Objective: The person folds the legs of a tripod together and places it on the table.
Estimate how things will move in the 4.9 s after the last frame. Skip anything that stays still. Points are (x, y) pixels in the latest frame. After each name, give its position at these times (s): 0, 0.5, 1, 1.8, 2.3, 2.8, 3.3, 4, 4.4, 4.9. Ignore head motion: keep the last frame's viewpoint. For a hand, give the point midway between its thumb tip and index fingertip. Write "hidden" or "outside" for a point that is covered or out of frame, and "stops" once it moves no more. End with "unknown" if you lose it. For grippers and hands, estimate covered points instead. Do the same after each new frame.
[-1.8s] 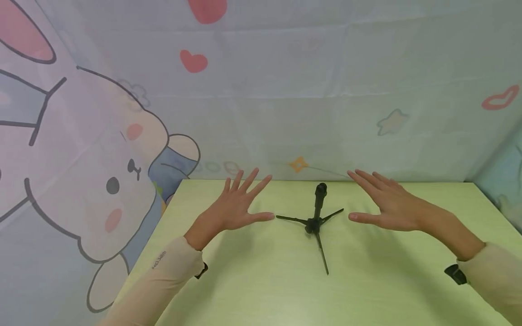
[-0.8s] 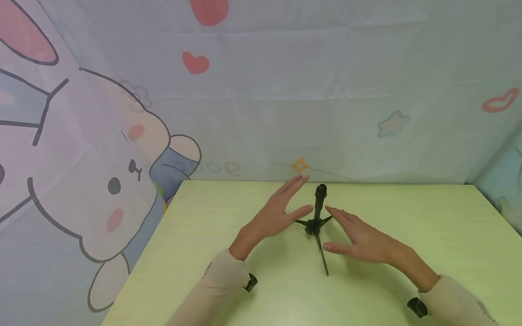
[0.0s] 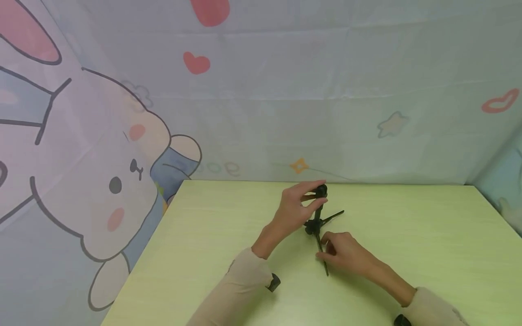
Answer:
small black tripod: (316, 220) (317, 220) (316, 220) (318, 220) (317, 220) (318, 215) (319, 214) (317, 212) stops
right hand: (313, 245) (318, 244) (318, 239) (318, 234) (320, 233) (320, 222) (319, 220) (317, 214) stops

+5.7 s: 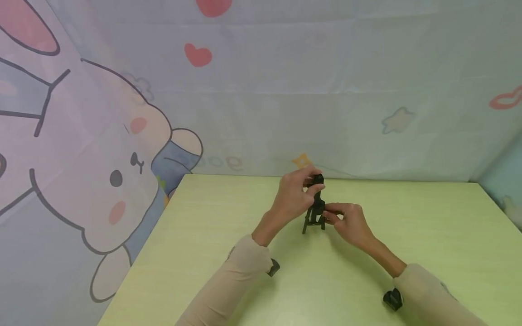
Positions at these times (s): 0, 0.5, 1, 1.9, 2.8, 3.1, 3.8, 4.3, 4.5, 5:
left hand: (318, 181) (313, 180) (300, 199) (301, 219) stops

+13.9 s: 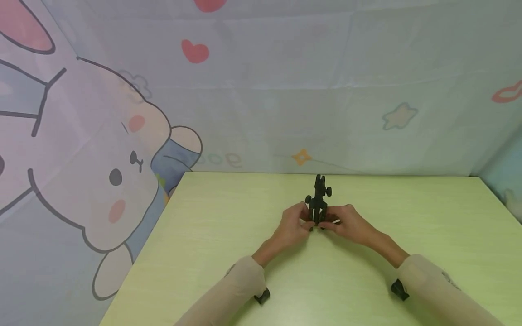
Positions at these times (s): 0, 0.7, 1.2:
left hand: (306, 217) (309, 212) (316, 181)

